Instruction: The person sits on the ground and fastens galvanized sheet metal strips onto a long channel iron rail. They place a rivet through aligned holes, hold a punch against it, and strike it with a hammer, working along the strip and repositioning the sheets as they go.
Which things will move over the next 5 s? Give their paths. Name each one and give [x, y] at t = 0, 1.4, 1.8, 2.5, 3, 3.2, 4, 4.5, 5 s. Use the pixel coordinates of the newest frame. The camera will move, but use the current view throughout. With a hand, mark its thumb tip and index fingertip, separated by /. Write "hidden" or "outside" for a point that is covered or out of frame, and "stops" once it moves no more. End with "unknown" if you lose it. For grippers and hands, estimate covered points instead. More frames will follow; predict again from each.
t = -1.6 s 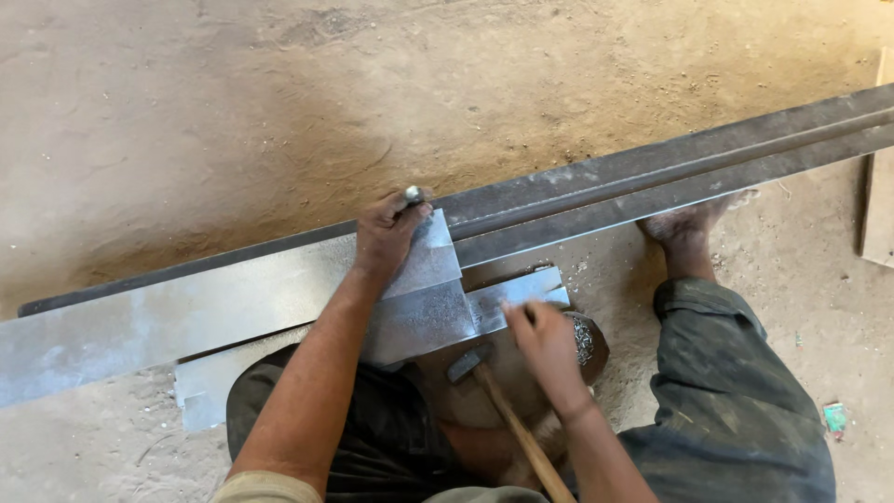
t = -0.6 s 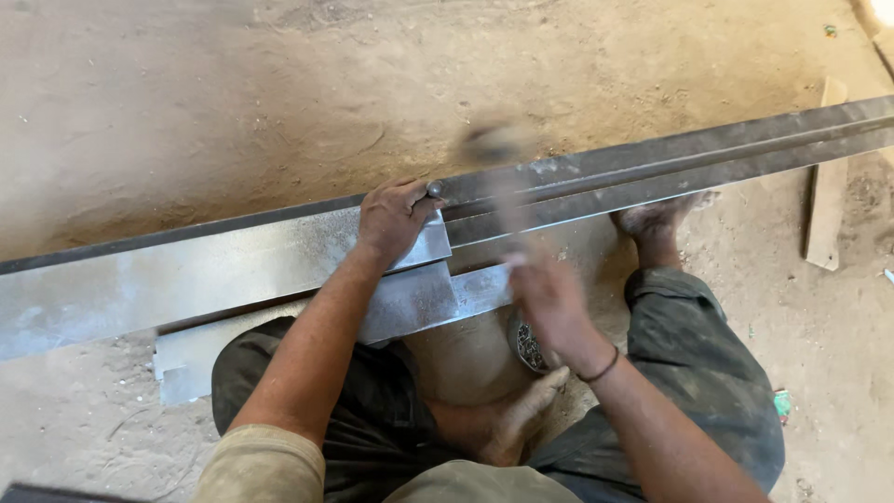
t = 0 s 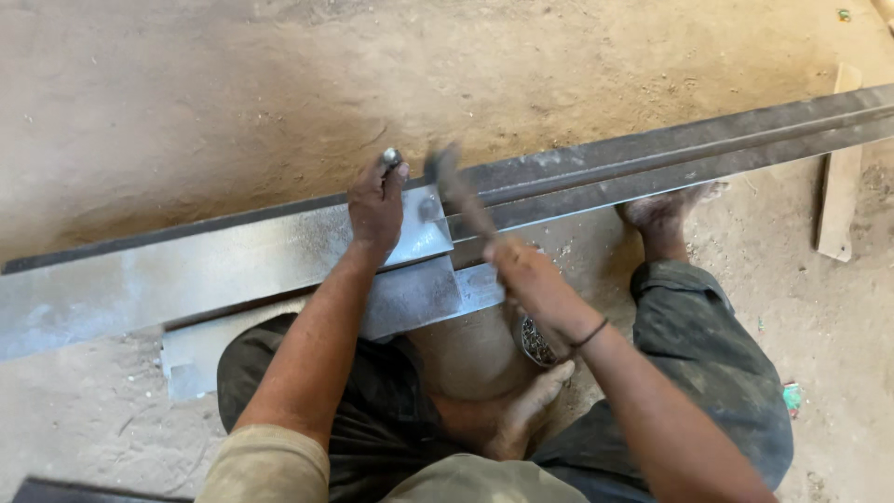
wooden-handled hammer: [478, 217] [504, 399] stops
steel punch: [388, 161] [445, 201] [442, 205] [447, 205] [446, 198] [446, 196] [439, 191] [452, 179] [437, 173]
galvanized sheet metal strip: [217, 271] [308, 270] [308, 273] [310, 271] [236, 282] [240, 282] [262, 262] [273, 250] [278, 248]
left hand: [408, 167]/[405, 166] [459, 208]/[451, 200] [457, 208]/[442, 206] [461, 208]/[450, 203] [456, 198]/[445, 192] [458, 198]/[449, 192] [443, 192]/[437, 185] [450, 184]/[449, 172] [454, 173]/[442, 168]
right hand: [495, 244]/[501, 264] [605, 322]/[605, 320] [588, 313]/[584, 304] [583, 322]/[576, 313] [569, 321]/[567, 307] [571, 307]/[575, 295] [484, 216]/[492, 213] [478, 226]/[481, 235] [479, 272]/[500, 285]

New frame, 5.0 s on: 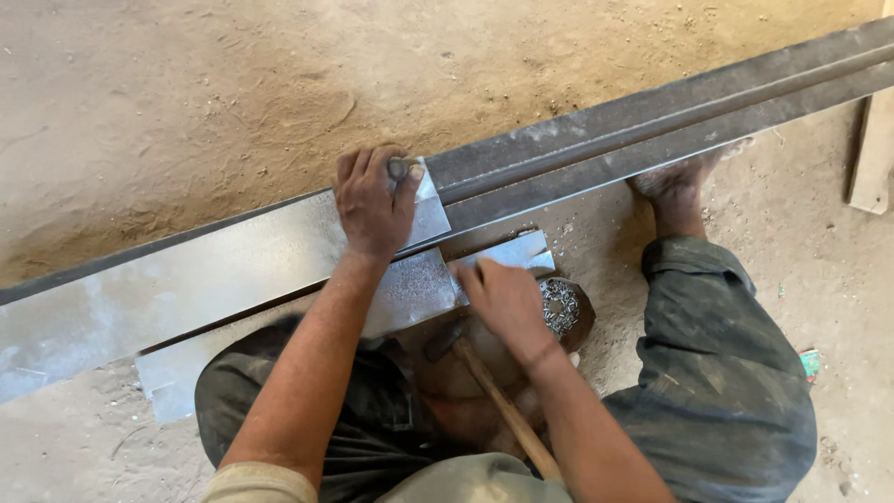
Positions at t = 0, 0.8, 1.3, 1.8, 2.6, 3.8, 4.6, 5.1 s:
wooden-handled hammer: [489, 388] [510, 271] [661, 278] [660, 268] [513, 384] [515, 398] [507, 418] [507, 418]
steel punch: [398, 169] [379, 182] [419, 214] [399, 167] [311, 207] outside [358, 308] [373, 314]
galvanized sheet metal strip: [217, 272] [182, 296] [196, 288] [193, 289] [157, 300] outside hidden hidden
galvanized sheet metal strip: [506, 257] [506, 257] [506, 257] [506, 257] [506, 257] [506, 257] [506, 257] [480, 352]
left hand: [418, 168]/[404, 162] [406, 181]/[397, 176] [434, 229]/[430, 215] [392, 178]/[377, 165] [314, 196]/[300, 198] outside [375, 302]/[356, 276] [383, 312]/[376, 280]
right hand: [455, 276]/[480, 288] [496, 288]/[490, 310] [580, 378]/[550, 359] [621, 412]/[579, 378] [501, 424]/[510, 432] [504, 430]/[519, 407] [566, 283]/[570, 271] [546, 258]/[558, 237]

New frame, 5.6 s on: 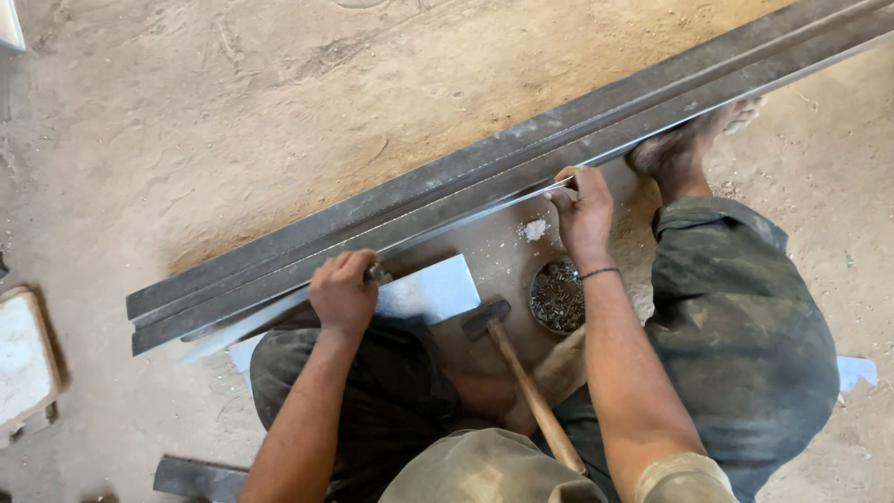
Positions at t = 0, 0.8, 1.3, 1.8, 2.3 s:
wooden-handled hammer: [522, 380] [519, 343] [501, 136] [435, 202] [430, 221]
steel punch: [376, 272] [374, 181] stops
galvanized sheet metal strip: [384, 256] [237, 243] [259, 242] [250, 250] [250, 251]
left hand: [367, 266]/[373, 257] [373, 176]/[369, 158] [381, 176]/[378, 171] [379, 178]/[378, 175] [377, 185]/[378, 175]
right hand: [543, 191]/[558, 174] [508, 362]/[516, 341] [471, 199]/[465, 204] [446, 212]/[454, 232] [440, 234]/[452, 255]

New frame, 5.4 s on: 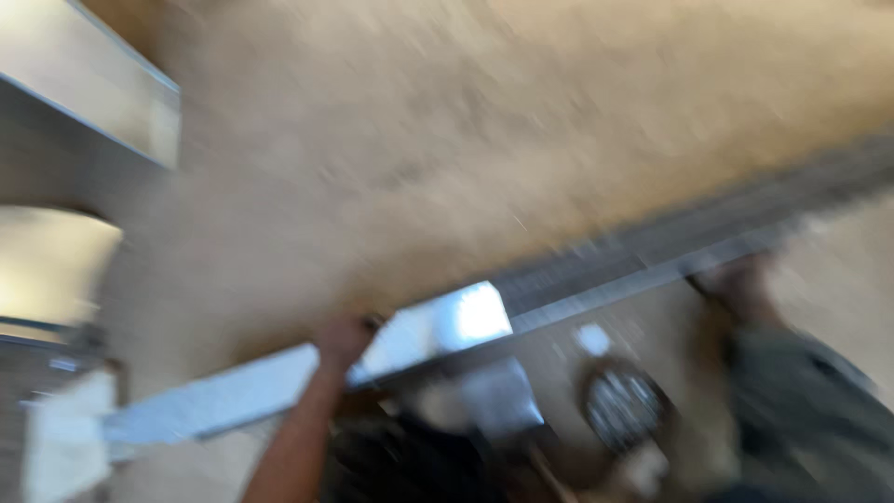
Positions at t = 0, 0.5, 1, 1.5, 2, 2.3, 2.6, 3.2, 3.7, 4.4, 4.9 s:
wooden-handled hammer: [552, 479] [552, 479] [552, 479] [552, 479] [552, 479] [552, 479] [552, 479] [552, 479] [552, 479] [593, 400] [533, 315]
steel punch: [373, 323] [372, 343] [364, 346] [368, 344] [382, 337] [383, 336] [380, 333] [462, 261] [491, 279] [499, 277] [498, 287]
galvanized sheet metal strip: [293, 374] [336, 380] [363, 371] [369, 367] [328, 382] [327, 389] [324, 385] [353, 356] [361, 359] [352, 364] [357, 366]
left hand: [386, 305]/[368, 295] [387, 337]/[372, 350] [378, 342]/[364, 356] [384, 337]/[369, 351] [406, 325]/[383, 342] [405, 328]/[382, 345] [400, 326]/[380, 345] [473, 264]/[474, 262] [502, 285]/[498, 277] [509, 286]/[503, 280] [512, 290]/[503, 286]
right hand: outside/[610, 498] [679, 416]/[685, 415] [649, 424]/[643, 416] [634, 410]/[632, 406] [505, 293]/[505, 284] [512, 298]/[519, 299] [502, 316]/[510, 319] [513, 301]/[520, 304] [550, 434]/[576, 440] [601, 434]/[594, 423] [563, 335]/[571, 345]

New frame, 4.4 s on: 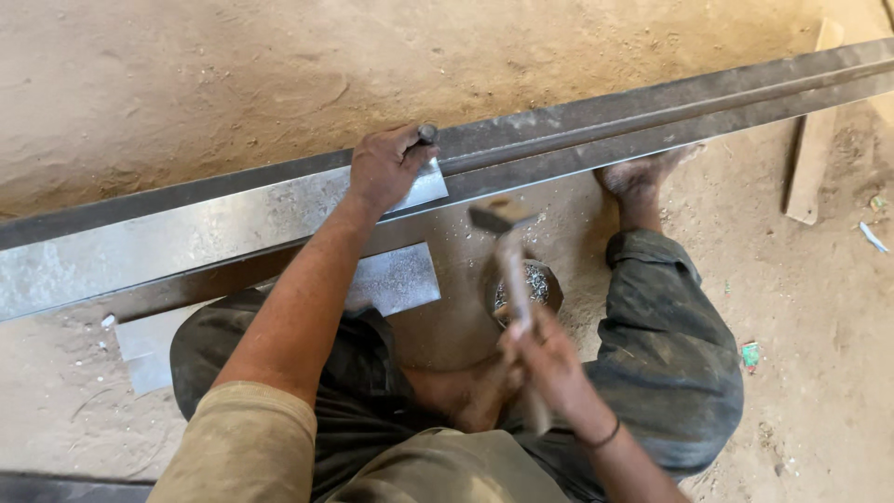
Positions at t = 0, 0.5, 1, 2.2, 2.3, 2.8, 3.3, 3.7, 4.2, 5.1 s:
wooden-handled hammer: [518, 293] [481, 198] [731, 197] [465, 370] [465, 370] [465, 370] [465, 370] [465, 370] [462, 369] [772, 297]
steel punch: [425, 136] [420, 149] [376, 109] [412, 159] [411, 159] [420, 159] [424, 162] [436, 153] [436, 155] [447, 163]
galvanized sheet metal strip: [203, 232] [211, 234] [214, 229] [257, 222] [254, 220] [234, 228] [238, 224] [249, 219] [252, 214] [227, 223]
left hand: [436, 150]/[428, 141] [437, 156]/[426, 148] [396, 114]/[394, 112] [409, 168]/[411, 159] [413, 167]/[414, 159] [423, 165]/[419, 156] [415, 162]/[420, 155] [427, 159]/[431, 148] [449, 160]/[444, 136] [457, 179]/[446, 171]
right hand: [520, 326]/[509, 312] [512, 226]/[513, 236] [612, 224]/[580, 205] [524, 297]/[522, 292] [520, 294]/[520, 291] [473, 212]/[466, 206] [455, 198]/[462, 197] [457, 189]/[459, 201] [448, 365]/[455, 361] [847, 321]/[799, 302]

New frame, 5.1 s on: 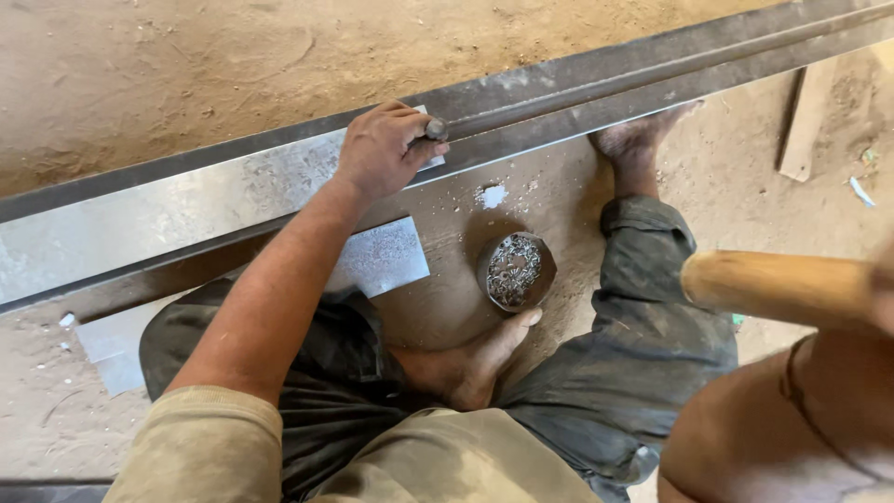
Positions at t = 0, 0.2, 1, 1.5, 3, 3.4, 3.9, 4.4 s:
wooden-handled hammer: [810, 291] [488, 197] [502, 242] hidden [472, 347] stops
steel punch: [433, 130] [434, 135] [396, 95] [424, 147] [425, 161] [425, 162] [240, 151] [175, 146]
galvanized sheet metal strip: [189, 210] [192, 208] [171, 209] [146, 210] [272, 197] [270, 199] [212, 207] [137, 187]
left hand: [446, 148]/[433, 139] [440, 152]/[433, 140] [396, 110]/[385, 94] [422, 156]/[420, 143] [427, 158]/[415, 162] [425, 159]/[414, 163] [256, 161]/[255, 140] [196, 131]/[175, 133]
right hand: outside/[853, 305] [507, 238]/[509, 255] [494, 281]/[502, 292] [622, 62]/[638, 66] [549, 287]/[549, 282] [524, 275]/[521, 270] [549, 268]/[564, 261] [532, 275]/[529, 270]

